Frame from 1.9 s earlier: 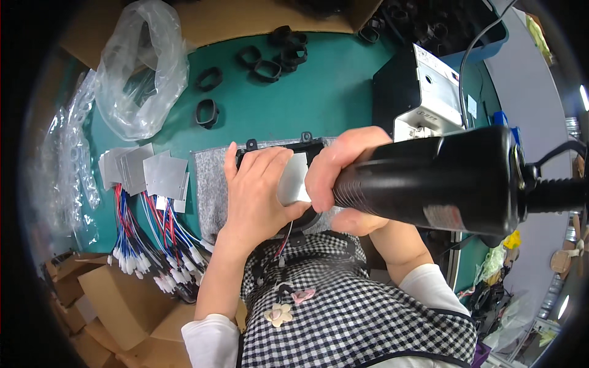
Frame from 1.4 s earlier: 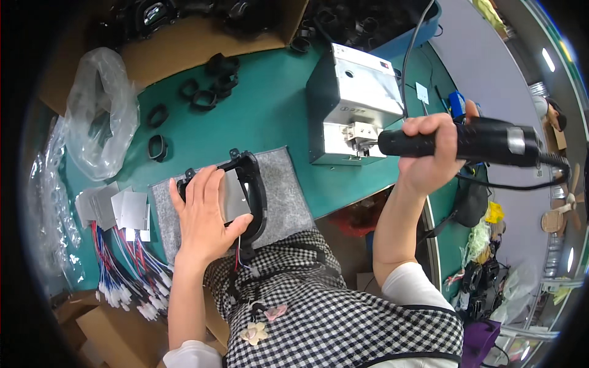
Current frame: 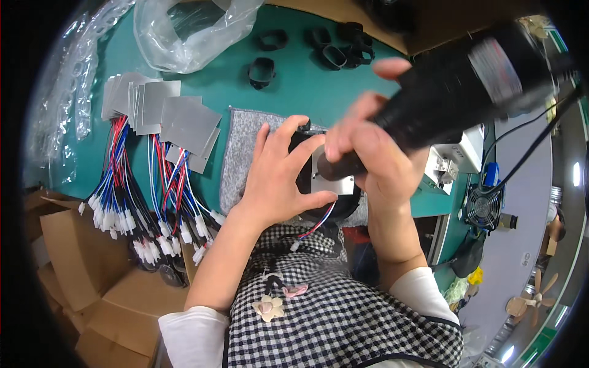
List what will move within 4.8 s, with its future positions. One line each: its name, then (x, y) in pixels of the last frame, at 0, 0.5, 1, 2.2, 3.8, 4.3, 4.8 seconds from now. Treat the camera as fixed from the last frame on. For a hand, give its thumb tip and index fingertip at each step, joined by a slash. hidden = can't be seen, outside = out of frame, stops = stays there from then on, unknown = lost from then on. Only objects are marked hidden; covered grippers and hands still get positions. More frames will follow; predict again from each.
black electric screwdriver: (442, 99) (471, 134) (455, 149) (481, 208) (367, 89) (269, 60) (442, 166)
black plastic housing: (324, 175) (326, 172) (324, 174) (327, 174) (71, 261) hidden hidden
metal plate with wires: (330, 171) (329, 165) (329, 166) (332, 163) (71, 256) hidden hidden
black plastic ring: (261, 72) (261, 72) (261, 72) (261, 72) (261, 72) (332, 100) (411, 144)
left hand: (325, 194)/(321, 138) (325, 190)/(318, 135) (324, 194)/(318, 136) (328, 186)/(317, 130) (90, 257)/(83, 245) (65, 237)/(64, 225) (396, 38)/(401, 24)
right hand: (350, 125)/(375, 60) (408, 139)/(422, 55) (377, 163)/(411, 79) (462, 215)/(482, 134) (342, 123)/(359, 92) (282, 79)/(287, 56) (403, 169)/(420, 144)

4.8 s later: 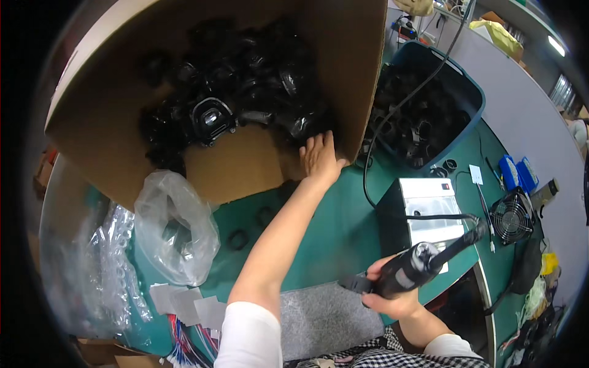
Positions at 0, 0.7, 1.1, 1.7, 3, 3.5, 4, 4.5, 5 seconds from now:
black electric screwdriver: (403, 274) (367, 293) (359, 299) (363, 286) (357, 278) (351, 279) (352, 281) (322, 312) (308, 314)
black plastic housing: (311, 124) (293, 311) (294, 307) (298, 311) (298, 311) (298, 311) (301, 309) (312, 321) (310, 327)
clear plastic bag: (177, 227) (177, 227) (177, 227) (188, 218) (177, 242) stops
clear lens: hidden hidden hidden hidden (173, 266) (290, 307) (300, 306) (312, 318) (313, 319)
black plastic ring: (355, 283) (352, 318) hidden hidden hidden hidden hidden hidden hidden
left hand: (331, 155)/(327, 138) (258, 322)/(265, 322) (322, 341)/(311, 311) (163, 216)/(152, 210) (169, 255)/(171, 253) (286, 301)/(282, 298) (297, 302)/(286, 303) (311, 329)/(290, 313) (313, 332)/(289, 314)
right hand: (361, 301)/(372, 271) (361, 318)/(363, 298) (363, 314)/(366, 291) (365, 303)/(371, 282) (361, 297)/(367, 274) (358, 296)/(363, 275) (359, 300)/(365, 278) (334, 330)/(332, 307) (325, 330)/(321, 300)

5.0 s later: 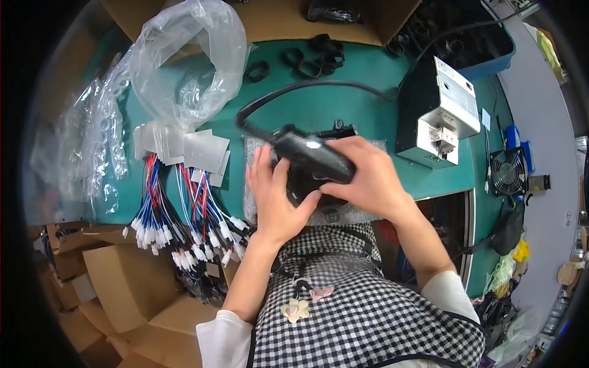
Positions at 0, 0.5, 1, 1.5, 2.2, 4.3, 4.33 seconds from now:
black electric screwdriver: (318, 158) (361, 161) (487, 185) (507, 163) (493, 130) (460, 160) (446, 155)
black plastic housing: (313, 179) (315, 173) (316, 170) (316, 170) (318, 170) (325, 170) (326, 169)
metal plate with wires: (205, 152) (205, 152) (202, 156) (184, 139) (321, 164) stops
left hand: (312, 191)/(293, 157) (327, 190)/(314, 159) (208, 182)/(208, 136) (216, 192)/(179, 133) (325, 185)/(312, 141) (323, 185)/(304, 139) (324, 186)/(306, 139)
right hand: (331, 184)/(335, 144) (349, 196)/(351, 168) (463, 193)/(482, 145) (488, 143)/(511, 129) (479, 119)/(487, 102) (440, 156)/(458, 95) (412, 152)/(438, 87)

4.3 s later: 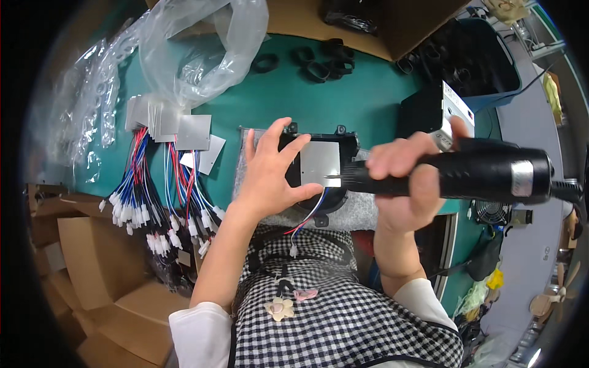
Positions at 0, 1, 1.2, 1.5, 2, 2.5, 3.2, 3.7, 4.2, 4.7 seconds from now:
black electric screwdriver: (451, 175) (443, 158) (502, 171) (350, 67) (353, 86) (356, 166) (379, 180) (394, 183) (373, 163) (374, 170)
black plastic housing: (320, 173) (322, 171) (315, 163) (79, 247) hidden hidden hidden hidden hidden hidden
black plastic housing: (352, 16) (352, 16) (352, 16) (352, 16) (352, 16) (352, 16) (316, 115) (298, 160) (304, 164) (304, 164)
clear plastic bag: (202, 48) (202, 48) (202, 48) (202, 48) (202, 48) (202, 48) (202, 48) (202, 48) (202, 48) (239, 29)
metal plate with wires: (320, 164) (321, 164) (310, 156) (84, 250) hidden hidden hidden hidden hidden hidden
black plastic ring: (317, 72) (317, 72) (317, 72) (317, 72) (317, 72) (339, 120) (368, 192) (382, 196) hidden hidden
left hand: (315, 189)/(305, 139) (318, 192)/(309, 137) (316, 182)/(296, 121) (80, 255)/(75, 233) (106, 259)/(111, 255) (338, 34)/(353, 12) (292, 62)/(308, 61) (321, 183)/(324, 137) (214, 64)/(218, 58) (253, 35)/(254, 29)
right hand: (423, 167)/(451, 109) (418, 141)/(446, 100) (505, 157)/(522, 122) (334, 89)/(346, 82) (339, 111)/(347, 105) (351, 182)/(367, 165) (369, 204)/(381, 180) (385, 206)/(393, 191) (370, 185)/(381, 169) (370, 190)/(382, 173)

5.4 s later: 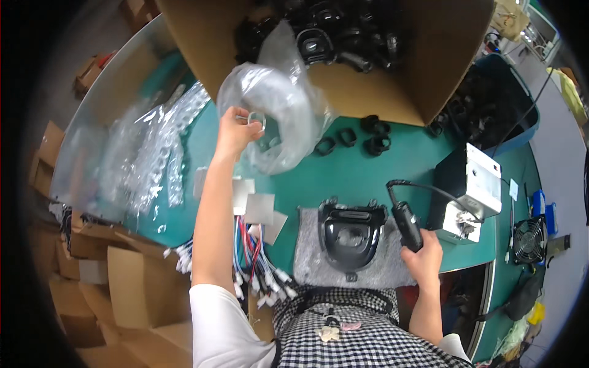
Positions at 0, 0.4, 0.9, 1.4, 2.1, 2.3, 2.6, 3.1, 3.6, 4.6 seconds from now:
black electric screwdriver: (409, 228) (408, 222) (401, 227) (429, 223) (363, 243) (408, 235) (398, 243) (447, 255) (524, 239) (486, 232)
black plastic housing: (351, 236) (351, 236) (346, 238) (362, 246) stops
clear lens: (257, 121) (296, 198) (347, 237) (363, 245) (364, 245) (364, 245) (362, 248) (361, 243) (361, 243) hidden
metal plate with wires: (260, 209) (260, 209) (260, 209) (260, 209) (260, 209) (260, 209) (260, 209) (258, 205) (261, 198) (369, 238)
black plastic ring: hidden hidden hidden (416, 237) (375, 244) (364, 245) (362, 248) (361, 244) (361, 244) hidden
left hand: (258, 124)/(251, 115) (300, 195)/(301, 186) (342, 231)/(343, 220) (356, 238)/(359, 221) (356, 263)/(346, 230) (364, 261)/(356, 232) (365, 262)/(360, 237) (262, 221)/(254, 190) (274, 233)/(245, 182) (371, 258)/(370, 220)
right hand: (407, 248)/(419, 231) (407, 245)/(417, 226) (403, 248)/(416, 230) (414, 246)/(426, 229) (374, 263)/(379, 231) (394, 264)/(402, 238) (383, 271)/(387, 252) (425, 269)/(438, 230) (513, 225)/(534, 207) (450, 235)/(471, 192)

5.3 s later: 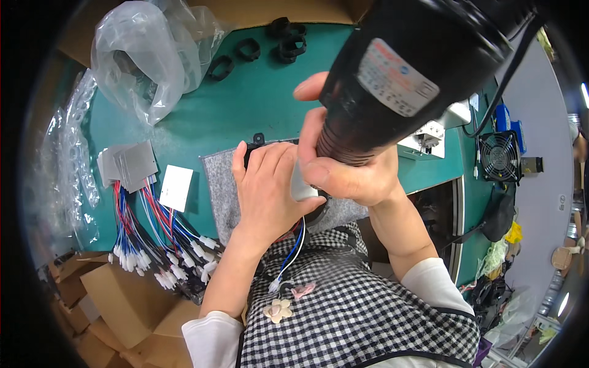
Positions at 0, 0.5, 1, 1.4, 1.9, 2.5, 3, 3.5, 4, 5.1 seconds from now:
black electric screwdriver: (391, 83) (312, 110) (457, 128) (394, 158) (516, 188) (490, 172) (377, 165) (350, 219) (320, 65) (375, 136)
black plastic housing: (290, 184) (293, 185) (287, 178) (264, 187) (289, 176) (296, 182) (300, 180) (297, 184) (116, 283) hidden
metal plate with wires: (300, 178) (297, 174) (294, 170) (252, 182) (295, 172) (295, 174) (299, 174) (296, 173) (109, 283) hidden
black plastic ring: (247, 50) (247, 50) (247, 50) (247, 50) (247, 50) (247, 50) (247, 50) (247, 50) (247, 50) (312, 113)
left hand: (311, 197)/(300, 150) (317, 192)/(303, 148) (305, 195)/(292, 146) (277, 216)/(245, 151) (309, 198)/(290, 146) (297, 202)/(273, 150) (300, 201)/(279, 149) (300, 198)/(276, 152) (122, 306)/(114, 289) outside
right hand: (303, 172)/(308, 81) (291, 213)/(269, 148) (426, 138)/(412, 75) (366, 186)/(360, 138) (517, 177)/(529, 150) (485, 169)/(495, 120) (301, 195)/(335, 94) (297, 249)/(295, 160) (284, 95)/(291, 65) (354, 170)/(324, 126)

